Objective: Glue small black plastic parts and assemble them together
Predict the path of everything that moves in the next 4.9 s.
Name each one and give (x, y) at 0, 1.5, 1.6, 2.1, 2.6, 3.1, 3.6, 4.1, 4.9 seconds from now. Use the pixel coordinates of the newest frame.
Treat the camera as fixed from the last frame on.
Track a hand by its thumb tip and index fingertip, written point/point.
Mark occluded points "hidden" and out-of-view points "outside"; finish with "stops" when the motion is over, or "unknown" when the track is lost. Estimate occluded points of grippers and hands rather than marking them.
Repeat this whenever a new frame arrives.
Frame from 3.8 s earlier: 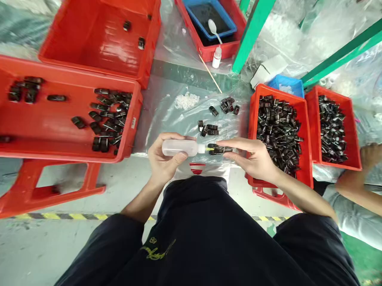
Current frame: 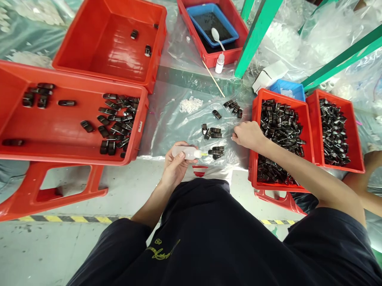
translucent glue bottle with yellow nozzle: (186, 153) (187, 143) (188, 142) (192, 145) (190, 147) (189, 149) (188, 151) (188, 151) (174, 147)
small black plastic part: hidden (229, 141) (229, 142) (228, 147) (226, 150) (225, 150) (229, 148) (229, 150) (221, 146)
left hand: (184, 152)/(187, 146) (190, 142)/(187, 135) (192, 142)/(188, 135) (197, 148)/(192, 139) (197, 151)/(191, 140) (198, 152)/(190, 141) (194, 153)/(187, 143) (195, 156)/(188, 144) (171, 147)/(173, 140)
right hand: (235, 133)/(238, 135) (226, 144)/(220, 146) (227, 145)/(220, 148) (226, 150)/(217, 152) (224, 153)/(215, 154) (226, 150)/(213, 153) (226, 152)/(217, 146) (226, 154)/(217, 147) (223, 149)/(216, 144)

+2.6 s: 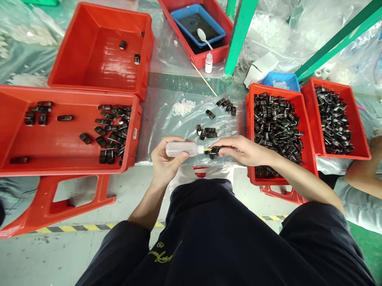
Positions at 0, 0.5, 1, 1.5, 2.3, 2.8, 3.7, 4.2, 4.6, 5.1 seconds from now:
translucent glue bottle with yellow nozzle: (183, 149) (182, 151) (181, 153) (180, 153) (168, 150) (165, 152) (165, 155) (158, 157) (154, 158) (164, 154)
small black plastic part: hidden hidden hidden hidden (233, 111) (233, 111) (220, 128) (210, 127) (189, 125) (221, 131)
bunch of black plastic parts: (206, 132) (206, 132) (206, 132) (206, 132) (206, 132) (206, 132) (206, 132) (202, 131) (186, 134) (185, 134)
left hand: (190, 153)/(184, 142) (190, 153)/(183, 143) (187, 154)/(180, 145) (187, 158)/(180, 146) (164, 150)/(167, 144) (161, 153)/(165, 146) (162, 154)/(165, 148) (156, 157)/(159, 150) (150, 159)/(154, 151) (162, 155)/(164, 147)
right hand: (217, 152)/(208, 154) (218, 148)/(207, 153) (218, 151)/(209, 146) (218, 153)/(208, 147) (217, 148)/(211, 144) (225, 131)/(222, 128) (220, 129)/(219, 125) (209, 132)/(208, 126) (185, 130)/(185, 123) (218, 131)/(224, 133)

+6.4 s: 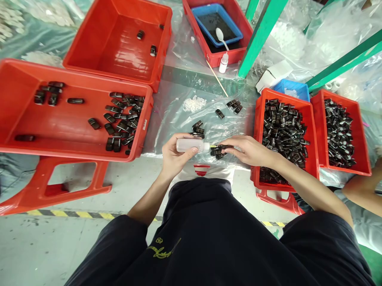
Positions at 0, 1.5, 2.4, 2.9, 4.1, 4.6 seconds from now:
translucent glue bottle with yellow nozzle: (192, 145) (185, 148) (182, 146) (174, 146) (178, 147) (179, 146)
small black plastic part: (224, 148) (223, 146) (224, 143) (220, 139) (219, 143) (219, 143)
small black plastic part: (238, 109) (238, 109) (238, 109) (238, 109) hidden (225, 124)
left hand: (200, 150)/(193, 139) (191, 154)/(186, 141) (186, 150)/(181, 139) (173, 148)/(173, 139) (179, 150)/(178, 140) (180, 149)/(179, 140)
right hand: (223, 151)/(216, 150) (223, 149)/(213, 142) (223, 147)/(216, 139) (220, 141)/(215, 138) (224, 128)/(224, 128) (220, 127)/(225, 125)

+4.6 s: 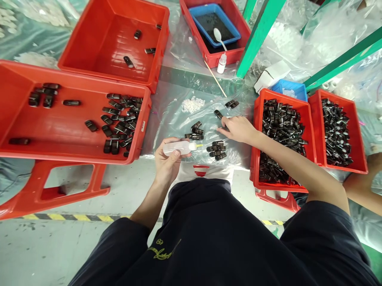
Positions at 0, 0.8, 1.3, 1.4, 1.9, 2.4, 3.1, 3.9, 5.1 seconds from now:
translucent glue bottle with yellow nozzle: (178, 148) (186, 146) (187, 145) (185, 144) (185, 144) (189, 145) (188, 145) (185, 144) (184, 149)
small black plastic part: (224, 125) (222, 142) (220, 145) (220, 145) (223, 146) (224, 149) (223, 150) (220, 146) (223, 148)
left hand: (179, 150)/(178, 141) (192, 148)/(186, 138) (195, 151)/(186, 138) (195, 151)/(185, 137) (195, 151)/(183, 137) (200, 154)/(192, 137) (199, 156)/(192, 139) (196, 152)/(187, 136) (195, 158)/(189, 140)
right hand: (219, 128)/(224, 125) (221, 148)/(219, 144) (218, 150)/(216, 147) (218, 150)/(215, 148) (220, 150)/(216, 149) (219, 154)/(215, 152) (218, 155)/(216, 153) (222, 147)/(209, 146) (223, 151)/(213, 145)

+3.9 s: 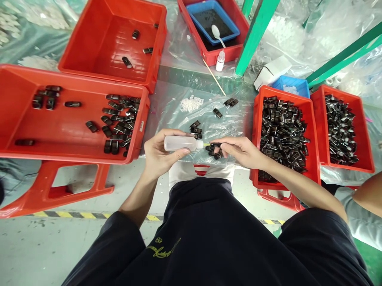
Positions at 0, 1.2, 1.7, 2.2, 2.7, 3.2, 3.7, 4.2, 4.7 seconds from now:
translucent glue bottle with yellow nozzle: (182, 144) (179, 148) (178, 149) (177, 144) (172, 147) stops
small black plastic part: (217, 145) (220, 148) (220, 146) (222, 139) (218, 136) stops
small black plastic part: (217, 113) (217, 113) (217, 113) (217, 113) (217, 113) (217, 112) (219, 109) (226, 114) (227, 110)
left hand: (193, 151)/(184, 136) (191, 158)/(184, 140) (190, 157)/(181, 141) (186, 149)/(177, 136) (177, 151)/(172, 141) (171, 151)/(174, 142) stops
right hand: (220, 146)/(207, 145) (220, 150)/(209, 144) (220, 150)/(210, 143) (222, 143)/(215, 136) (219, 139)/(215, 135) (222, 111)/(221, 107) (221, 110)/(218, 107) (224, 113)/(225, 116) (225, 115)/(226, 111)

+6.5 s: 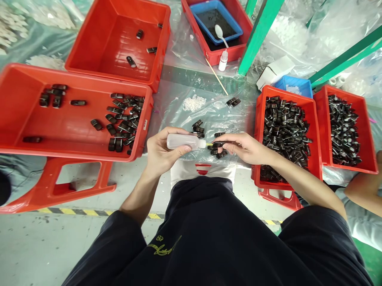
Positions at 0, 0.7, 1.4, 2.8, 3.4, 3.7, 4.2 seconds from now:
translucent glue bottle with yellow nozzle: (184, 141) (184, 142) (182, 146) (179, 141) (180, 140) (177, 141) (179, 143)
small black plastic part: (219, 145) (221, 139) (224, 142) (220, 125) (218, 127) stops
left hand: (195, 147)/(187, 134) (194, 148)/(185, 133) (191, 153)/(182, 137) (181, 141)/(180, 135) (186, 141)/(180, 134) (183, 142)/(177, 134) (185, 146)/(180, 136)
right hand: (221, 145)/(210, 146) (223, 142)/(212, 137) (224, 145)/(216, 137) (220, 127)/(215, 124) (222, 135)/(220, 134) (220, 133)/(217, 131) (222, 139)/(217, 136)

